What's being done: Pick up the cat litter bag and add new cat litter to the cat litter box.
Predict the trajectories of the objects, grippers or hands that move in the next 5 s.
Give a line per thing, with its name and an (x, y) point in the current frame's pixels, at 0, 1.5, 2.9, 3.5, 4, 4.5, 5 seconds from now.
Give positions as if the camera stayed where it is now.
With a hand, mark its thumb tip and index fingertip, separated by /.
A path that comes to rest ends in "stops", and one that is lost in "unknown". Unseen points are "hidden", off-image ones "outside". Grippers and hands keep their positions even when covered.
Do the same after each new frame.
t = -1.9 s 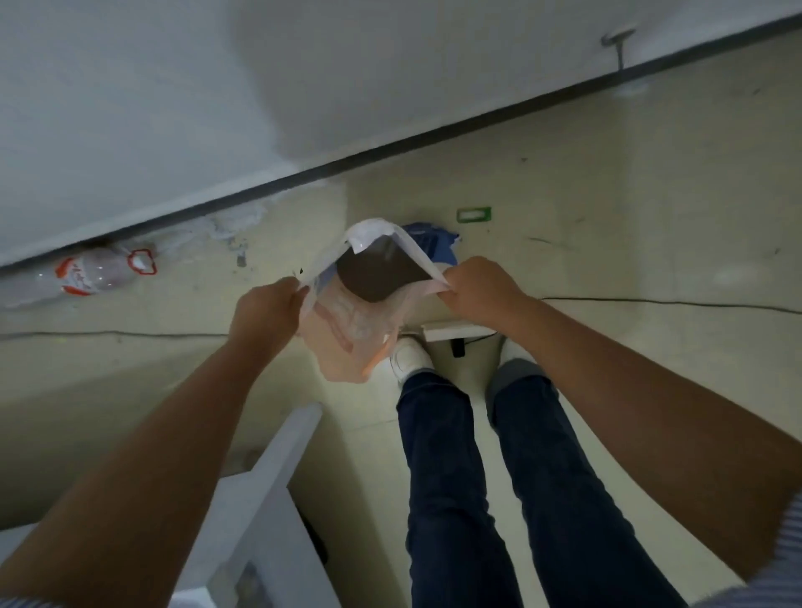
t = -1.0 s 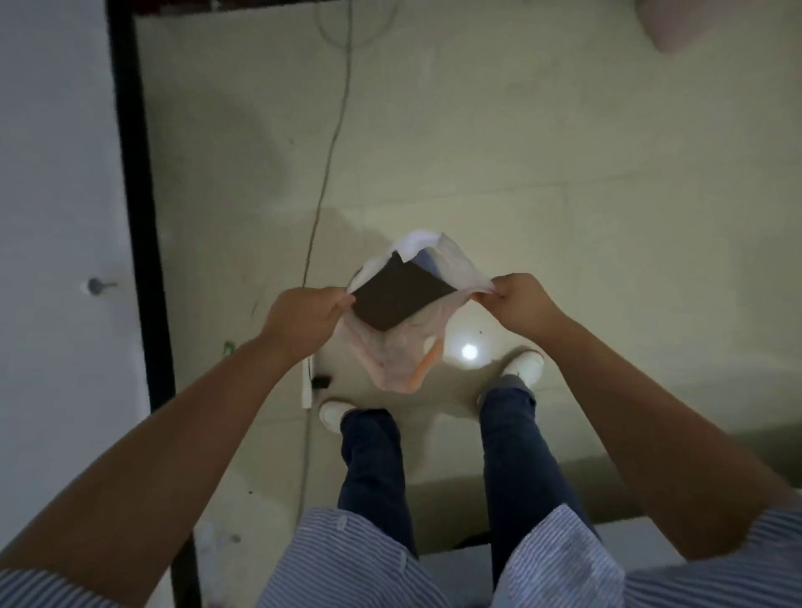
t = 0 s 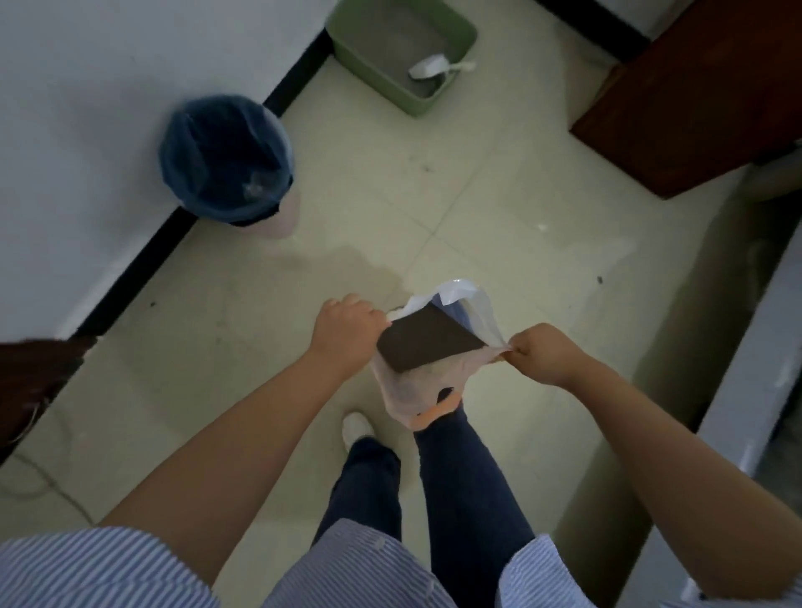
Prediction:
orange and blue cat litter bag: (435, 351) (470, 90) (492, 63) (497, 74) (506, 92) (500, 83) (499, 73)
left hand: (380, 322)/(363, 344) (427, 130)/(433, 103) (455, 68)/(464, 54) (459, 85)/(466, 59) (497, 84)/(503, 86) (490, 93)/(494, 102) (511, 62)/(500, 74)
right hand: (499, 345)/(524, 372) (512, 77)/(513, 91) (521, 69)/(516, 66) (531, 85)/(526, 82) (533, 115)/(527, 127) (534, 119)/(528, 133) (507, 127)/(520, 115)

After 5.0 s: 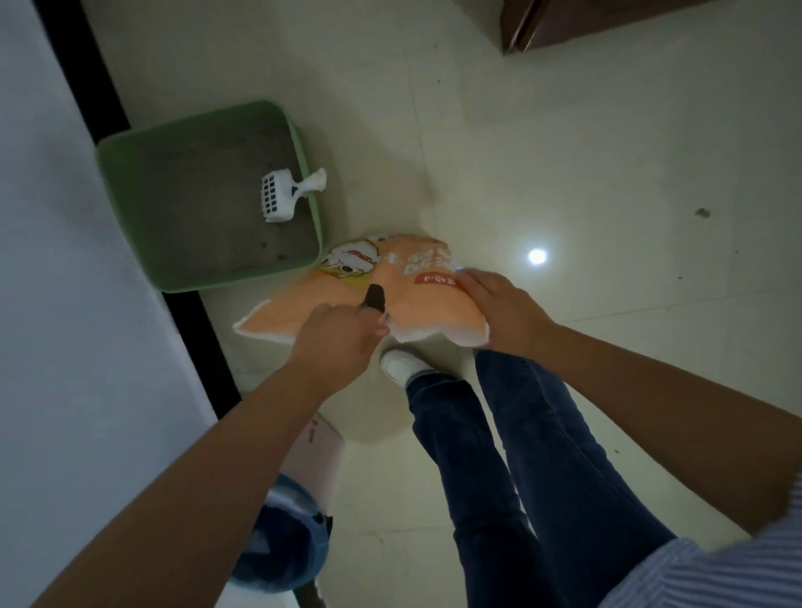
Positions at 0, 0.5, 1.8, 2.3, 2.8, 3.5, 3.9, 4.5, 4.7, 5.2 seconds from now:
orange and blue cat litter bag: (382, 286) (274, 320) (214, 341) (285, 334) (218, 334) (238, 331) (229, 310) (237, 330) (223, 322) (181, 274)
left hand: (392, 309)/(387, 292) (244, 383)/(230, 330) (71, 298)/(71, 431) (214, 395)/(190, 407) (322, 374)/(343, 368) (194, 356)/(185, 339) (157, 305)/(158, 292) (132, 315)/(154, 282) (121, 310)/(140, 271) (91, 296)/(116, 267)
right hand: (462, 341)/(456, 272) (378, 317)/(380, 313) (374, 282)/(347, 266) (323, 292)/(326, 300) (403, 348)/(407, 336) (389, 353)/(419, 371) (372, 345)/(379, 363) (334, 359)/(351, 363) (331, 349)/(340, 364) (271, 309)/(260, 311)

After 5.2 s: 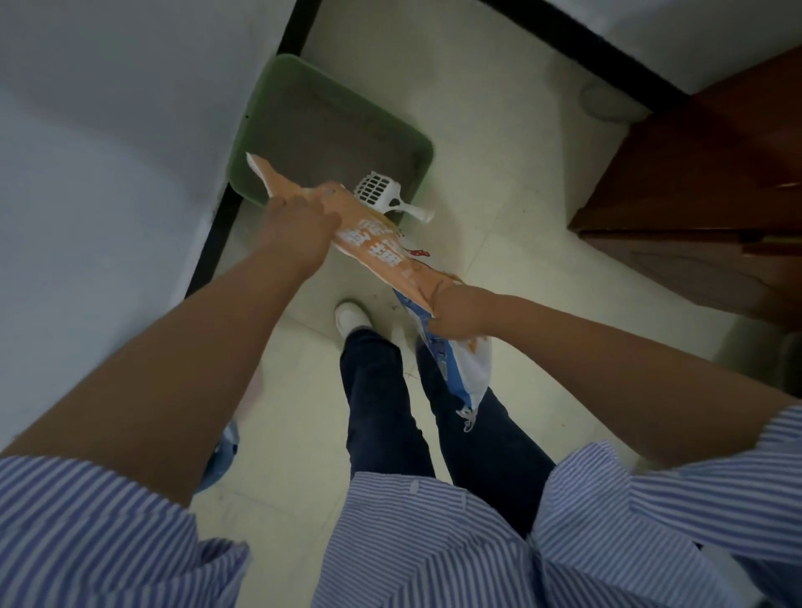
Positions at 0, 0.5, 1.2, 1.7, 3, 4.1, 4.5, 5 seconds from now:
orange and blue cat litter bag: (395, 261) (400, 251) (430, 247) (421, 253) (426, 272) (439, 251) (426, 253) (419, 253)
left hand: (321, 225)/(332, 211) (372, 253)/(378, 247) (442, 281)/(468, 282) (397, 238)/(395, 236) (412, 276)/(411, 275) (379, 308)/(400, 283) (392, 245)/(400, 233) (371, 236)/(383, 227)
right hand: (430, 318)/(448, 325) (440, 307)/(464, 317) (513, 355)/(519, 356) (479, 332)/(480, 327) (503, 350)/(506, 347) (505, 314)/(510, 310) (500, 310)/(503, 307) (488, 308)/(496, 318)

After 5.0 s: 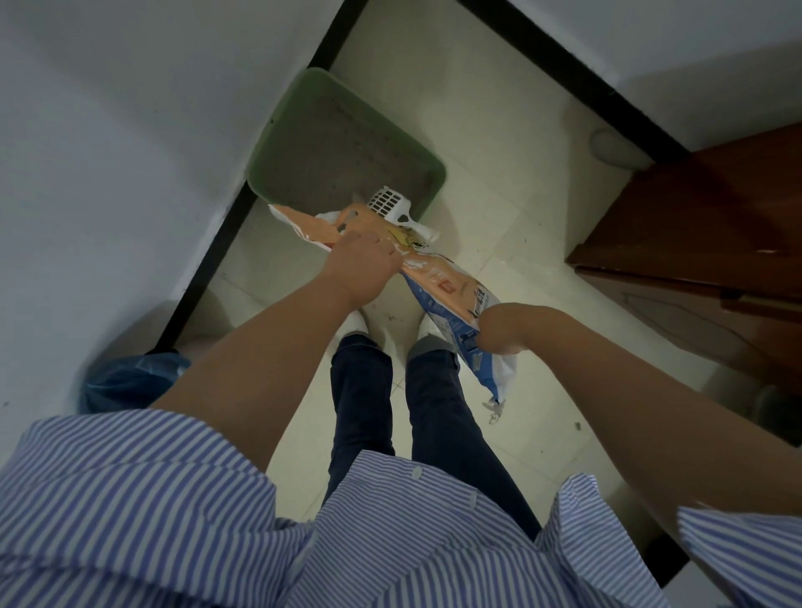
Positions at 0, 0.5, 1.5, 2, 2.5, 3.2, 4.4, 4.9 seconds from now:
orange and blue cat litter bag: (422, 276) (426, 283) (417, 296) (390, 302) (374, 300) (407, 276) (360, 231) (322, 271)
left hand: (380, 254)/(391, 247) (389, 262)/(400, 255) (389, 304)/(402, 303) (406, 334)/(411, 334) (400, 342)/(396, 343) (416, 326)/(405, 326) (346, 311)/(337, 301) (323, 345)/(311, 341)
right hand: (480, 334)/(487, 344) (481, 348)/(485, 354) (491, 368)/(493, 368) (490, 380)/(491, 374) (458, 377)/(452, 377) (454, 230)/(440, 237) (421, 215)/(413, 193) (333, 137)/(321, 150)

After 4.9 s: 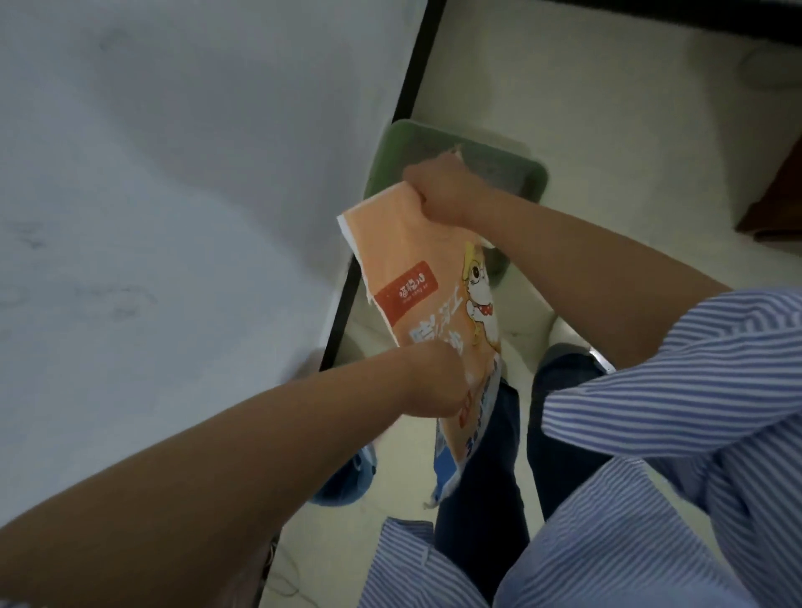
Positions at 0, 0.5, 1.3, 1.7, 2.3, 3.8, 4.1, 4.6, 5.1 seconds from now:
orange and blue cat litter bag: (432, 313) (421, 308) (453, 283) (483, 359) (499, 520) outside outside outside outside
left hand: (445, 385)/(434, 381) (403, 398)/(402, 393) (382, 366)/(375, 364) (430, 505)/(433, 496) outside outside outside outside outside
right hand: (420, 188)/(412, 203) (389, 267)/(386, 269) (430, 340)/(419, 321) (445, 448)/(453, 436) outside outside outside outside outside

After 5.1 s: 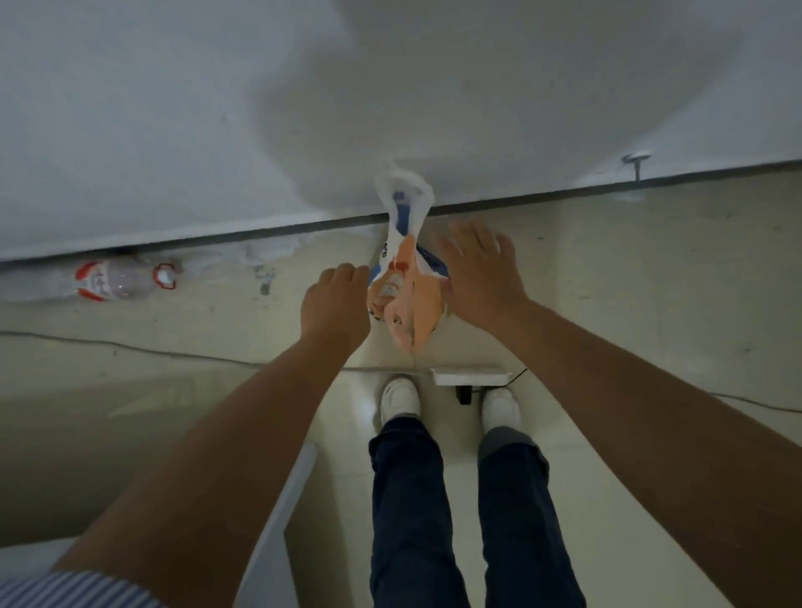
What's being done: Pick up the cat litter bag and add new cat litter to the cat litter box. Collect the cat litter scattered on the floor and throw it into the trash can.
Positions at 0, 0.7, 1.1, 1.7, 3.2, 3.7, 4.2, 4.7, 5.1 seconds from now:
left hand: (356, 295)/(361, 265) outside outside outside outside outside outside outside outside
right hand: (440, 275)/(436, 231) outside outside outside outside outside outside outside outside

